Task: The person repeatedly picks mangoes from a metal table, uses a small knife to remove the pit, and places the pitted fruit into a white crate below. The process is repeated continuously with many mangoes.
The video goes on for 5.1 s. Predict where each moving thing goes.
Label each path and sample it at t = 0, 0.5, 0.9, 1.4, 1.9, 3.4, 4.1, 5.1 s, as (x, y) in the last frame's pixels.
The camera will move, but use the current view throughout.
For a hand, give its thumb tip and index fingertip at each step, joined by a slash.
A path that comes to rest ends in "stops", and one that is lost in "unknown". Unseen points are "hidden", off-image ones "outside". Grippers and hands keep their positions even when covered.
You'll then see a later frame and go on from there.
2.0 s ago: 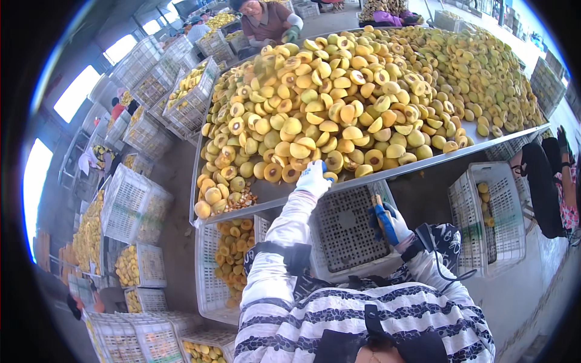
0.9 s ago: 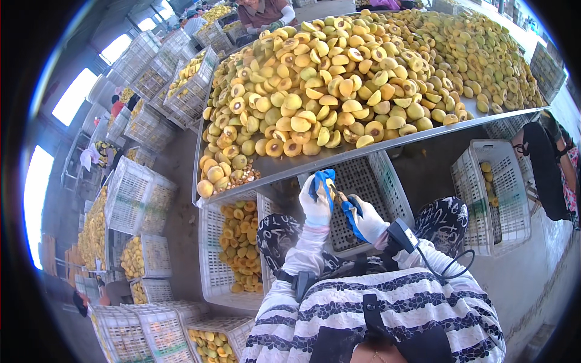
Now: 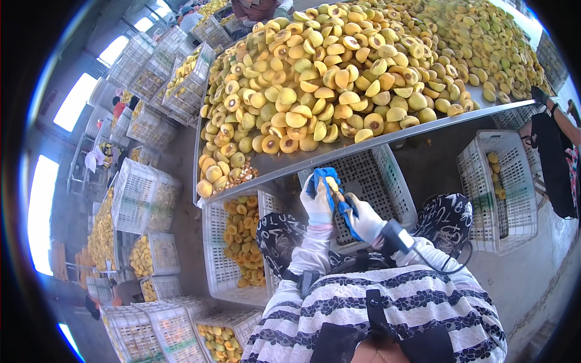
small wooden-handled pitting knife: (340, 198) (341, 203) (338, 206) (349, 203) (361, 186) (360, 165) (352, 194) (348, 205)
yellow fruit half: (330, 186) (332, 189) (333, 191) (338, 190) (235, 206) hidden hidden hidden
yellow fruit half: hidden hidden hidden hidden hidden (328, 179) (339, 189) (338, 193)
left hand: (316, 173)/(328, 173) (323, 180)/(330, 176) (322, 174)/(336, 179) (319, 172)/(338, 177) (239, 194)/(232, 188) (334, 176)/(335, 166) (329, 176)/(338, 172) (334, 180)/(339, 177)
right hand: (344, 201)/(342, 199) (342, 212)/(342, 205) (344, 206)/(338, 211) (361, 198)/(352, 213) (367, 181)/(362, 189) (347, 182)/(353, 164) (357, 203)/(355, 198) (350, 205)/(346, 204)

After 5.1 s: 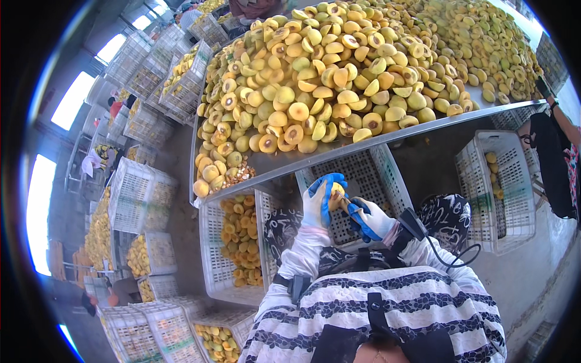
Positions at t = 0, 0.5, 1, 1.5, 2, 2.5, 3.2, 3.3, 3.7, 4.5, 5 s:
small wooden-handled pitting knife: (346, 205) (341, 206) (341, 209) (341, 211) (347, 215) (369, 194) (375, 195) (373, 190) (351, 162) (345, 191) (340, 198)
yellow fruit half: (336, 193) (338, 190) (337, 194) (340, 197) (348, 200) (330, 197) hidden hidden hidden hidden hidden
yellow fruit half: (293, 134) (293, 134) (293, 134) (293, 134) (293, 134) (293, 134) (293, 134) (302, 133) (314, 161) (332, 184) (334, 186)
left hand: (332, 180)/(337, 176) (330, 180)/(334, 176) (329, 184)/(332, 179) (334, 187)/(339, 184) (342, 184)/(352, 191) (315, 183)/(335, 185) (303, 140)/(285, 125) (305, 143)/(290, 126) (317, 166)/(307, 144) (324, 173)/(330, 168) (325, 180)/(328, 174)
right hand: (348, 206)/(344, 204) (345, 211)/(343, 215) (344, 214)/(342, 212) (347, 213)/(344, 215) (357, 210)/(344, 225) (372, 192)/(361, 200) (380, 187)/(368, 197) (377, 186)/(367, 195) (343, 172)/(345, 162) (351, 200)/(347, 194) (343, 212)/(343, 199)

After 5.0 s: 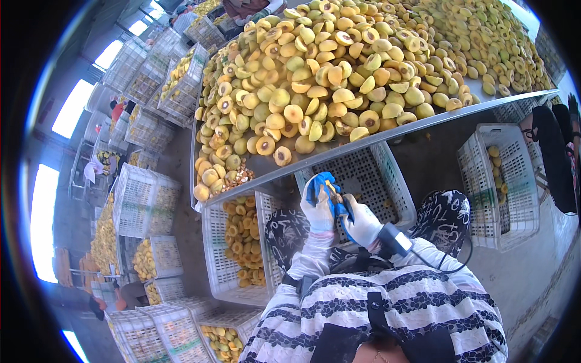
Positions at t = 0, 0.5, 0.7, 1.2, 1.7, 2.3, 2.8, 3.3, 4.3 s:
small wooden-handled pitting knife: (339, 199) (339, 206) (340, 204) (353, 197) (357, 191) (329, 184) (331, 191) (333, 192) (331, 197)
yellow fruit half: (330, 188) (335, 193) (336, 192) (311, 199) hidden hidden hidden hidden hidden
yellow fruit half: (282, 156) (282, 156) (282, 156) (282, 156) (276, 154) (291, 170) (302, 178) (304, 176) (320, 180)
left hand: (321, 181)/(325, 175) (327, 180)/(335, 183) (324, 179)/(336, 182) (291, 190)/(313, 188) (284, 160)/(271, 147) (292, 163)/(301, 156) (312, 174)/(310, 164) (312, 176)/(311, 166) (315, 176)/(319, 171)
right hand: (342, 212)/(341, 199) (343, 209)/(337, 207) (345, 207)/(338, 211) (359, 196)/(351, 207) (361, 188)/(356, 198) (335, 190)/(329, 190) (335, 196)/(332, 199) (339, 194)/(336, 200) (335, 204)/(332, 199)

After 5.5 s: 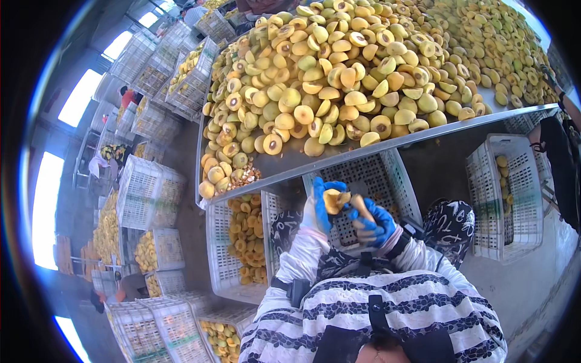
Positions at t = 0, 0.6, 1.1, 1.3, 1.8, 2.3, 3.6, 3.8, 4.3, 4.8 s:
small wooden-handled pitting knife: (360, 206) (376, 193) (337, 190) (334, 190) (336, 198) (332, 203) (369, 201) (374, 190) (372, 192) (341, 189)
yellow fruit half: (273, 144) (272, 140) (294, 170) (313, 178) (322, 188) (326, 191) (312, 201) (265, 207) hidden hidden
yellow fruit half: (314, 147) (314, 147) (314, 147) (314, 147) (314, 147) (314, 147) (314, 147) (314, 147) (315, 147) (306, 176)
left hand: (320, 180)/(341, 189) (279, 145)/(269, 133) (287, 159)/(294, 152) (311, 174)/(309, 161) (313, 181)/(319, 175) (318, 180)/(326, 177) (288, 189)/(311, 186) (255, 197)/(258, 190) (326, 150)/(307, 129) (287, 163)/(309, 157)
right hand: (364, 203)/(353, 219) (382, 189)/(371, 199) (344, 192)/(338, 198) (339, 196)/(334, 192) (340, 207)/(339, 199) (336, 209)/(333, 205) (373, 194)/(365, 203) (377, 188)/(369, 198) (377, 190)/(367, 201) (346, 195)/(340, 193)

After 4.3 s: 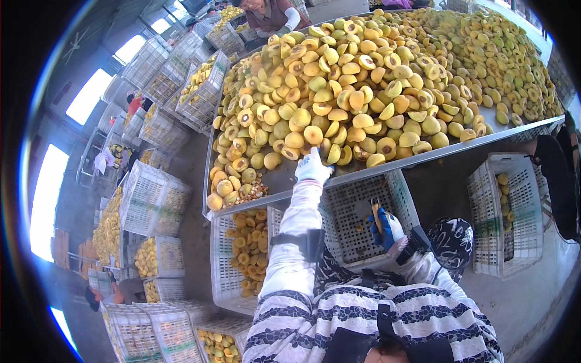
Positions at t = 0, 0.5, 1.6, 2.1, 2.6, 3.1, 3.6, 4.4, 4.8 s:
small wooden-handled pitting knife: (376, 211) (347, 207) (362, 195) (359, 215) (352, 220) (351, 230) (365, 218) (378, 206) (353, 204)
yellow fruit half: (323, 166) (314, 194) (350, 202) (343, 209) (343, 211) (348, 216) (330, 219) hidden hidden
yellow fruit half: hidden (326, 172) (326, 172) (326, 172) (326, 172) (326, 172) (326, 172) (324, 167) (335, 202)
left hand: (333, 169)/(315, 148) (297, 180)/(318, 176) (334, 196)/(345, 182) (330, 194)/(344, 192) (339, 204)/(342, 197) (342, 198)/(352, 207) (314, 205)/(333, 206) (323, 169)/(318, 155) (328, 188)/(333, 187)
right hand: (381, 209)/(371, 219) (352, 213)/(346, 211) (352, 207)/(360, 193) (363, 224)/(362, 220) (354, 230)/(352, 222) (357, 226)/(348, 239) (373, 217)/(361, 227) (378, 207)/(372, 215) (356, 209)/(354, 206)

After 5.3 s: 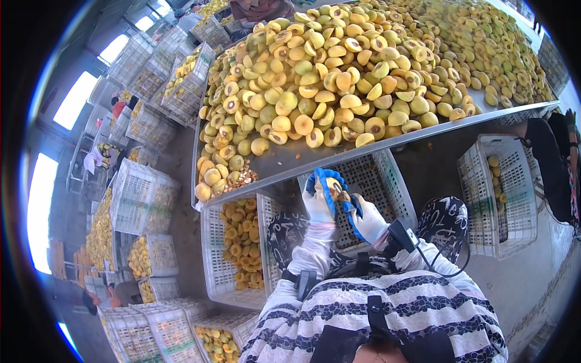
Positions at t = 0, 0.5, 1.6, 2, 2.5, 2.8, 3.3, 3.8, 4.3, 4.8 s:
small wooden-handled pitting knife: (344, 197) (339, 203) (362, 192) (377, 184) (365, 167) (352, 174) (344, 200) (346, 200) (341, 210) (339, 219)
yellow fruit half: (333, 187) (330, 187) (244, 203) hidden hidden hidden hidden hidden hidden hidden
yellow fruit half: (314, 138) (314, 138) (314, 138) (322, 134) (357, 175) (338, 192) (333, 190) (335, 191) (334, 197) (337, 201)
left hand: (316, 174)/(331, 173) (319, 179)/(330, 177) (244, 193)/(243, 190) (326, 140)/(303, 127) (346, 189)/(343, 157) (328, 178)/(333, 175) (321, 179)/(331, 177) (327, 184)/(330, 179) (325, 187)/(330, 185) (322, 187)/(333, 189)
right hand: (346, 207)/(349, 201) (343, 209)/(340, 205) (369, 191)/(363, 199) (382, 182)/(370, 192) (361, 174)/(356, 176) (353, 185)/(354, 171) (350, 212)/(350, 204) (350, 210)/(347, 208) (346, 222)/(346, 211) (341, 222)/(336, 222)

